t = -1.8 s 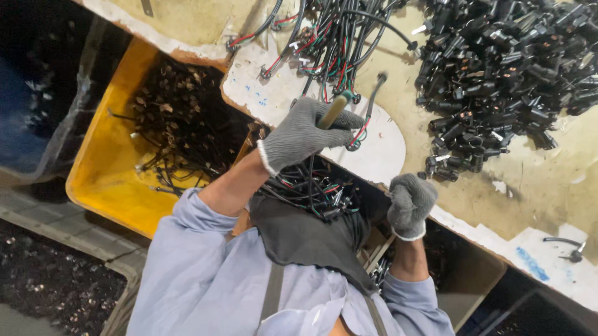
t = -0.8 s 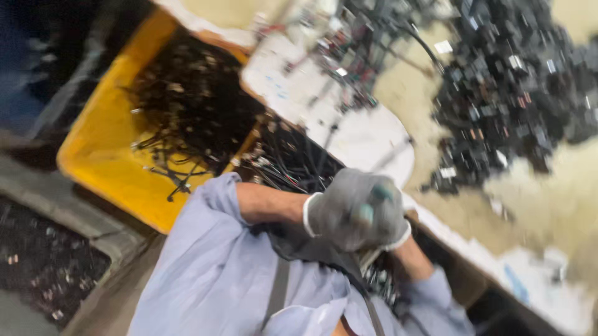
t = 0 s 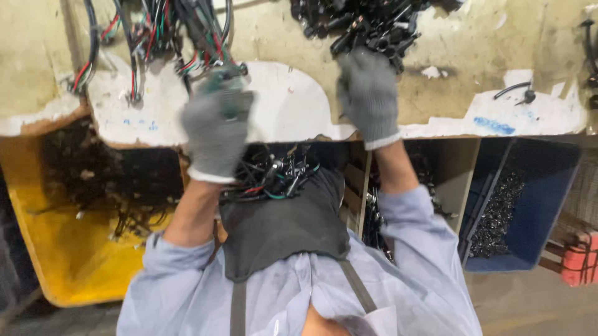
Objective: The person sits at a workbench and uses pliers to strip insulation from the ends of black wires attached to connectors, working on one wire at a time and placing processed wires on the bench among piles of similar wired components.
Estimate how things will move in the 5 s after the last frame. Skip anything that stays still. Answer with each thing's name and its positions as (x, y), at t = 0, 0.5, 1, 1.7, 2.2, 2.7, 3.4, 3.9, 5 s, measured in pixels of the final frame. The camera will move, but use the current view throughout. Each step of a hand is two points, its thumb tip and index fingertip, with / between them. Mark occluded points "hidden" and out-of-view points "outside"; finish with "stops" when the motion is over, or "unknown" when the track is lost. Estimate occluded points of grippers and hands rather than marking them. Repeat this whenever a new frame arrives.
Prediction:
teal-handled pliers: (227, 93) (254, 97) (197, 93) (143, 159) (223, 127) (239, 143) (224, 39) (230, 32) (232, 107)
black cable with round connector: hidden hidden (221, 81) (182, 107) (218, 97) (273, 107) (237, 172) hidden hidden
black key switch barrel: (360, 51) (369, 21) (330, 121) (320, 141) (312, 140) (302, 150) (268, 171) hidden hidden
black key switch barrel: hidden hidden hidden hidden hidden hidden hidden (361, 26) (312, 137)
left hand: (245, 93)/(239, 97) (260, 117)/(252, 107) (233, 111)/(225, 87) (212, 143)/(191, 121) (261, 137)/(257, 112) (272, 153)/(272, 134) (252, 55)/(229, 55) (249, 52)/(228, 51) (267, 130)/(267, 114)
right hand: (340, 83)/(338, 66) (357, 28)/(358, 15) (323, 115)/(320, 118) (315, 142)/(314, 137) (300, 143)/(304, 129) (282, 170)/(294, 145) (274, 210)/(273, 183) (333, 43)/(350, 34) (289, 146)/(304, 129)

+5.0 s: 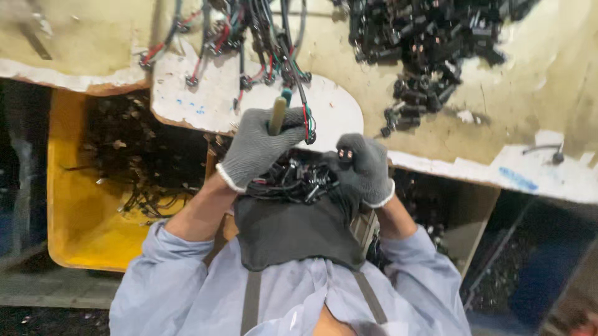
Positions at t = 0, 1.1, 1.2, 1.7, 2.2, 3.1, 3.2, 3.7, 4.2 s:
teal-handled pliers: (279, 111) (257, 64) (254, 69) (302, 111) (296, 105) (302, 145) (303, 148) (308, 239) (289, 150)
black cable with round connector: (299, 89) (265, 162) (265, 165) hidden hidden hidden hidden hidden hidden
black cable with round connector: hidden hidden hidden (299, 81) (307, 86) (319, 110) (317, 110) (275, 136) (271, 128)
black key switch barrel: (345, 155) (292, 174) hidden hidden hidden hidden hidden hidden hidden
black key switch barrel: hidden hidden hidden hidden (401, 120) (343, 160) (343, 161) (331, 162) (320, 163)
left hand: (306, 139)/(308, 125) (276, 93)/(264, 86) (263, 78)/(251, 75) (312, 131)/(301, 121) (313, 123)/(311, 106) (327, 157)/(326, 133) (328, 159)/(330, 134) (327, 247)/(332, 229) (317, 165)/(289, 167)
right hand: (321, 158)/(339, 146) (298, 213)/(300, 189) (302, 192)/(306, 173) (393, 61)/(395, 56) (375, 115)/(401, 110) (318, 195)/(332, 148) (312, 190)/(326, 144) (307, 191)/(305, 175) (320, 164)/(328, 158)

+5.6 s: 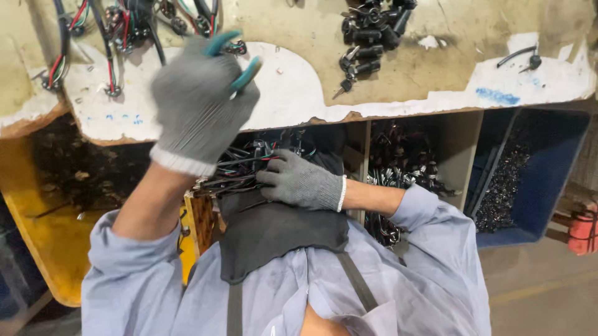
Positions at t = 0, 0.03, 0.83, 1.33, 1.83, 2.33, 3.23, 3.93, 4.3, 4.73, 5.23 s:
teal-handled pliers: (234, 61) (244, 59) (241, 78) (235, 68) (262, 138) (304, 228) (243, 90) (232, 96) (242, 105) (292, 270) (149, 105)
black cable with round connector: hidden hidden (251, 37) (246, 32) (281, 84) (218, 145) hidden hidden hidden hidden hidden
black cable with round connector: hidden hidden hidden hidden hidden hidden (260, 48) (247, 73) (262, 92) (234, 149) (229, 177)
black key switch barrel: hidden hidden (368, 82) (321, 128) (299, 142) hidden hidden hidden hidden hidden hidden
black key switch barrel: hidden hidden hidden hidden hidden hidden (357, 56) (306, 133) (296, 136) (269, 158) hidden
left hand: (240, 85)/(227, 88) (247, 83)/(234, 83) (234, 89)/(234, 81) (249, 82)/(245, 64) (272, 138)/(272, 120) (308, 216)/(309, 207) (247, 99)/(247, 94) (270, 126)/(244, 126) (262, 127)/(251, 120) (285, 275)/(297, 243) (210, 127)/(185, 119)
right hand: (276, 199)/(265, 191) (278, 199)/(268, 189) (350, 85)/(365, 70) (299, 130)/(313, 119) (276, 169)/(277, 131) (276, 187)/(264, 169) (349, 64)/(362, 49) (292, 151)/(301, 123) (275, 158)/(286, 130) (280, 185)/(276, 174) (273, 208)/(256, 178)

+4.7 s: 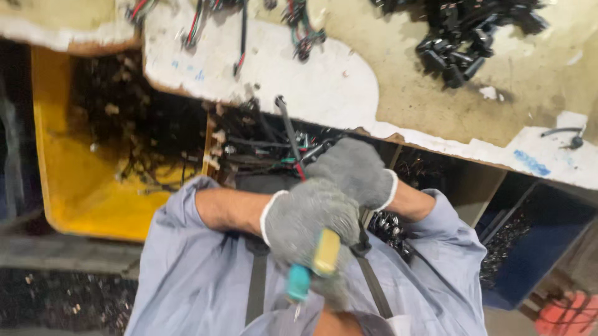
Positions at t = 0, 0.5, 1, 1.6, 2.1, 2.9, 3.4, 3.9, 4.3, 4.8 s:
teal-handled pliers: (314, 265) (230, 69) (296, 75) (305, 74) (307, 123) (324, 90) (267, 55) (277, 88) (272, 84) (274, 76)
black cable with round connector: (291, 135) (270, 159) (281, 155) hidden hidden hidden hidden hidden hidden hidden
black cable with round connector: hidden hidden (288, 36) (288, 33) (346, 92) hidden hidden hidden hidden hidden
black key switch barrel: hidden hidden hidden (476, 83) (341, 152) hidden hidden hidden hidden hidden
black key switch barrel: hidden hidden hidden hidden hidden hidden (432, 62) (429, 82) (359, 128) (353, 128)
left hand: (306, 268)/(326, 241) (276, 108)/(256, 93) (306, 90)/(297, 84) (310, 94)/(300, 63) (332, 142)/(333, 110) (344, 110)/(342, 92) (287, 90)/(266, 86) (283, 102)/(283, 96) (284, 113)/(283, 104) (280, 88)/(285, 83)
right hand: (315, 182)/(315, 170) (300, 201)/(294, 168) (323, 161)/(328, 137) (467, 89)/(482, 76) (326, 181)/(330, 127) (301, 193)/(294, 162) (414, 74)/(435, 63) (445, 82)/(440, 66) (359, 122)/(357, 127) (339, 124)/(349, 114)

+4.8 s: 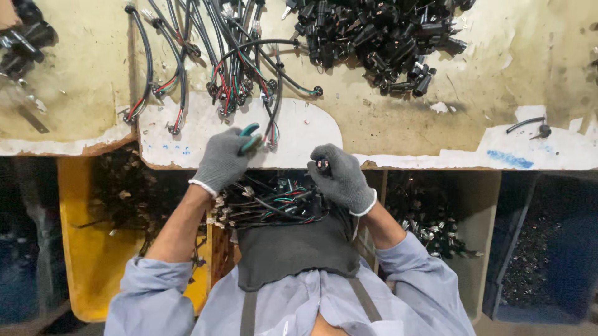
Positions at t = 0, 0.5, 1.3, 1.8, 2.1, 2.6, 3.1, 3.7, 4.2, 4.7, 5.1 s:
teal-handled pliers: (249, 138) (267, 137) (284, 168) (282, 170) (175, 182) (312, 235) (267, 132) (204, 139) (278, 173) (319, 298) (274, 176)
black cable with round connector: (278, 98) (281, 100) (301, 132) (302, 135) (312, 146) (232, 185) hidden hidden hidden hidden hidden
black cable with round connector: hidden hidden (263, 114) (263, 114) (263, 114) (263, 114) (263, 100) (261, 124) (303, 133) (243, 166) (253, 149)
black key switch barrel: (323, 165) (320, 171) (311, 184) (313, 187) (311, 196) hidden hidden hidden hidden hidden hidden
black key switch barrel: hidden hidden hidden hidden hidden hidden hidden (328, 174) (313, 181) hidden hidden
left hand: (256, 146)/(260, 141) (267, 143)/(270, 133) (299, 184)/(296, 171) (300, 188)/(303, 168) (236, 179)/(248, 188) (329, 257)/(324, 234) (280, 149)/(266, 137) (247, 163)/(242, 139) (296, 179)/(300, 162) (329, 277)/(332, 263) (313, 201)/(320, 203)
right hand: (310, 165)/(316, 154) (305, 171)/(312, 161) (300, 199)/(294, 170) (299, 213)/(292, 172) (294, 211)/(307, 190) (287, 242)/(277, 205) (376, 67)/(380, 56) (331, 163)/(333, 164) (291, 201)/(294, 166) (288, 220)/(285, 209) (286, 190)/(296, 178)

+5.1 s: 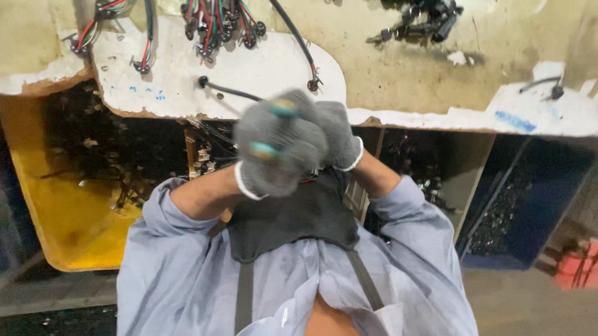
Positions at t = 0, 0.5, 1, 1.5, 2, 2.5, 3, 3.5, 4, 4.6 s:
teal-handled pliers: (273, 130) (352, 157) (249, 78) (273, 63) (268, 120) (243, 185) (193, 21) (221, 88) (222, 92) (223, 86)
black cable with round connector: (241, 94) (230, 126) (214, 136) (214, 136) (214, 136) (214, 136) hidden hidden hidden hidden
black cable with round connector: (294, 32) (294, 32) (266, 36) (278, 24) (307, 80) (299, 95) (235, 154) (235, 154) hidden hidden
black cable with round connector: hidden hidden hidden hidden hidden hidden hidden (236, 30) (255, 23) (254, 17)
black key switch barrel: hidden hidden hidden (412, 51) (312, 141) (315, 152) (317, 161) stops
black key switch barrel: hidden hidden hidden hidden hidden hidden hidden outside (429, 91) (447, 32)
left hand: (318, 160)/(325, 162) (365, 181)/(369, 155) (269, 93)/(266, 86) (278, 78)/(274, 64) (301, 136)/(297, 107) (285, 199)/(280, 194) (200, 25)/(189, 14) (242, 91)/(235, 87) (235, 99)/(231, 85) (232, 95)/(230, 84)
right hand: (282, 145)/(292, 130) (276, 185)/(277, 158) (425, 45)/(436, 18) (441, 52)/(434, 26) (300, 174)/(305, 126) (288, 174)/(290, 155) (285, 110)/(291, 82) outside (431, 75)/(429, 84) (445, 26)/(461, 22)

